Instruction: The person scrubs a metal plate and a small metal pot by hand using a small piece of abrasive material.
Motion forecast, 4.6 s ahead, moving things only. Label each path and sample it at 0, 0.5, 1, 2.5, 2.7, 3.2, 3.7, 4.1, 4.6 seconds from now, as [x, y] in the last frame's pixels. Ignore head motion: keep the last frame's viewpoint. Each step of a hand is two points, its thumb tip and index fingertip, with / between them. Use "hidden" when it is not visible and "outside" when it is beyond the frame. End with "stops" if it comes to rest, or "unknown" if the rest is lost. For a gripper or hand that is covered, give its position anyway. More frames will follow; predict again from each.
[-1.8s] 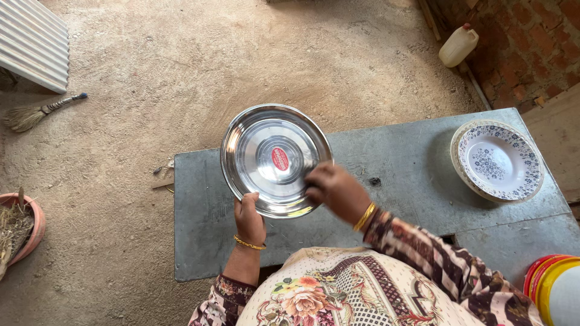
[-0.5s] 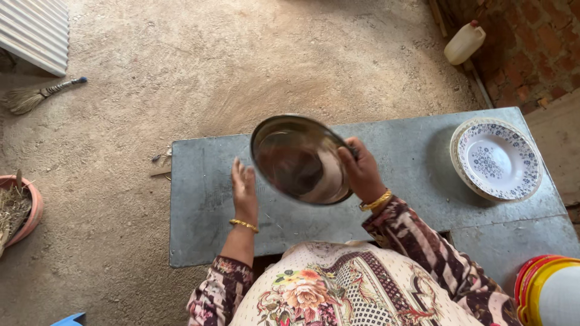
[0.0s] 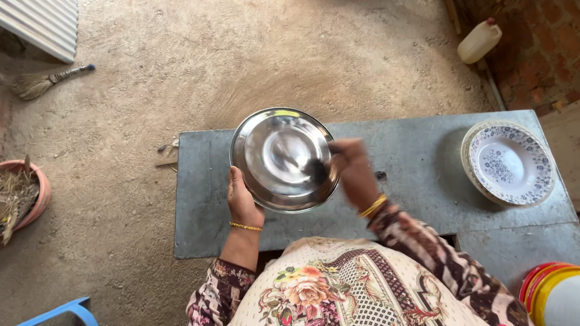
round steel plate with red sticker: [285, 160] [284, 157] [302, 168] [320, 182] [326, 182] [332, 180] [330, 183] [320, 170] [328, 181]
dark abrasive scrubbing pad: [316, 169] [314, 143] [314, 138] [342, 153] [348, 153] [362, 153] [353, 158] [346, 162] [350, 174]
left hand: [232, 169]/[245, 159] [229, 165]/[243, 157] [254, 163]/[268, 164] [293, 192]/[300, 183] [306, 210]/[310, 195] [313, 213]/[316, 197] [314, 207]/[317, 195] [291, 185]/[295, 176] [283, 177]/[298, 177]
right hand: [330, 161]/[332, 147] [307, 172]/[317, 131] [304, 160]/[312, 120] [354, 132]/[344, 133] [308, 177]/[306, 164] [376, 137]/[358, 138] [336, 157]/[331, 144] [353, 159]/[362, 138] [331, 141]/[335, 113]

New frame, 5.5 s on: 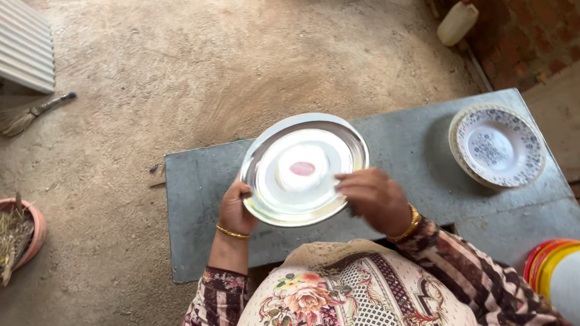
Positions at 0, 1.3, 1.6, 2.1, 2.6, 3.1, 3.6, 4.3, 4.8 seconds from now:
round steel plate with red sticker: [304, 169] [306, 160] [322, 172] [319, 166] [337, 176] [344, 168] [433, 191] [453, 172] [505, 157]
dark abrasive scrubbing pad: [352, 207] [301, 197] [326, 146] [326, 158] [355, 164] [381, 169] [400, 166] [452, 214] [505, 186]
left hand: [249, 187]/[257, 162] [261, 172]/[260, 152] [280, 179]/[276, 158] [277, 176]/[271, 156] [289, 181]/[289, 160] [298, 176]/[291, 158] [377, 184]/[375, 165] [399, 173]/[389, 157] [461, 155]/[448, 145]
right hand: [343, 204]/[338, 192] [303, 199]/[300, 193] [328, 151]/[326, 142] [327, 162]/[322, 153] [308, 191]/[300, 186] [381, 166]/[378, 162] [398, 169]/[395, 165] [454, 219]/[450, 212] [508, 191]/[506, 183]

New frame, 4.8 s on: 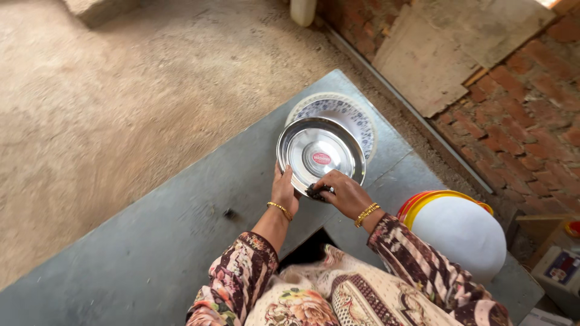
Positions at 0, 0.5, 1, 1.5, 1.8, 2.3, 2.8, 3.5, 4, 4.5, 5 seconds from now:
round steel plate with red sticker: [321, 158] [331, 141] [329, 137] [340, 139] stops
dark abrasive scrubbing pad: [317, 191] [363, 179] [344, 185] [326, 197] [300, 210] [218, 287] outside outside outside outside hidden
left hand: [288, 167]/[281, 158] [304, 149]/[296, 144] [313, 161]/[290, 150] [301, 179]/[292, 171] [273, 214]/[272, 204] [194, 306]/[196, 291] outside outside outside outside outside
right hand: [321, 195]/[317, 188] [369, 170]/[364, 163] [345, 170]/[339, 175] [329, 182]/[321, 185] [300, 194]/[293, 199] [209, 272]/[204, 281] outside outside outside outside outside

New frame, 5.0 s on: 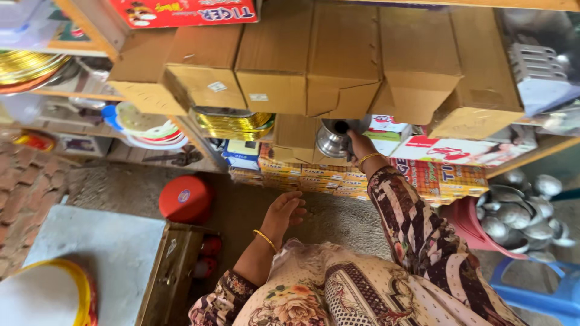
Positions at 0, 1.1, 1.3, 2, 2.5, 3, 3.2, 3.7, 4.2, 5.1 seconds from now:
small metal pot with flared rim: [336, 136] outside outside outside outside outside outside outside outside outside
left hand: [295, 201]/[300, 194] outside outside outside outside outside outside outside outside outside
right hand: [347, 129]/[344, 144] outside outside outside outside outside outside outside outside outside

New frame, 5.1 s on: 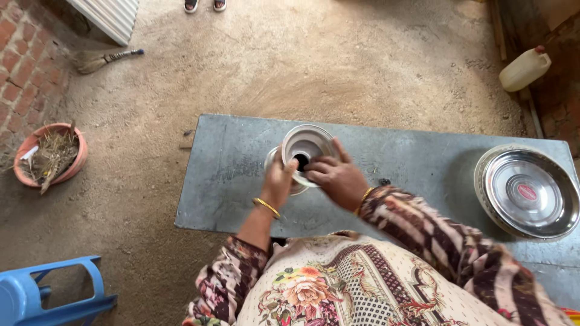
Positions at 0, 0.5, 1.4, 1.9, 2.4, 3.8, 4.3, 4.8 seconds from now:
dark abrasive scrubbing pad: [310, 168] [317, 159] [323, 170] [326, 175] [317, 163] [322, 154] [310, 163] [343, 179]
small metal pot with flared rim: [303, 158] [305, 159] [298, 165] [297, 173] [293, 176] [305, 180] stops
left hand: [293, 163]/[291, 147] [289, 158]/[288, 143] [283, 167]/[277, 149] [288, 173]/[281, 157] [287, 178]/[281, 156] [305, 191]/[290, 170] [306, 187]/[297, 165] [303, 188]/[290, 168]
right hand: [317, 180]/[305, 178] [321, 180]/[314, 178] [310, 205]/[305, 179] [327, 180]/[323, 176] [318, 167]/[315, 161] [318, 159]/[319, 151] [308, 168]/[307, 161] [338, 186]/[349, 188]

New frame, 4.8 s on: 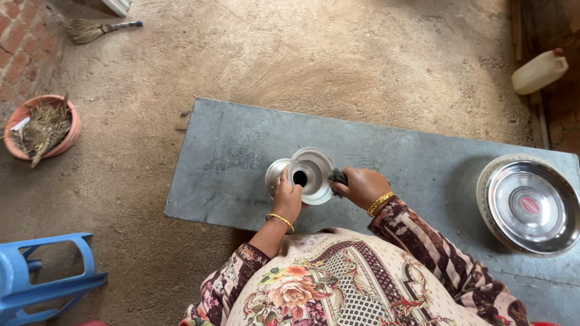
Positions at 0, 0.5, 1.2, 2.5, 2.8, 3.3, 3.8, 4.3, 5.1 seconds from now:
dark abrasive scrubbing pad: [338, 179] [318, 165] [324, 175] [323, 167] [313, 173] [321, 160] [321, 193] [326, 160] [322, 188]
small metal pot with flared rim: [301, 177] [301, 178] [300, 178] [303, 178] [303, 177] [304, 174] [305, 172] [306, 174] [313, 175]
left hand: [297, 185]/[286, 163] [299, 186]/[290, 163] [299, 184]/[286, 157] [304, 186]/[294, 161] [309, 186]/[299, 161] [306, 179]/[299, 156] [311, 166]/[306, 153] [316, 160]/[313, 155] [321, 162]/[318, 157]
right hand: [333, 186]/[343, 189] [313, 174]/[316, 155] [322, 180]/[322, 172] [327, 172]/[328, 167] [323, 179]/[318, 166] [328, 164]/[328, 159] [319, 199]/[322, 192] [335, 167]/[331, 161] [321, 187]/[316, 176]

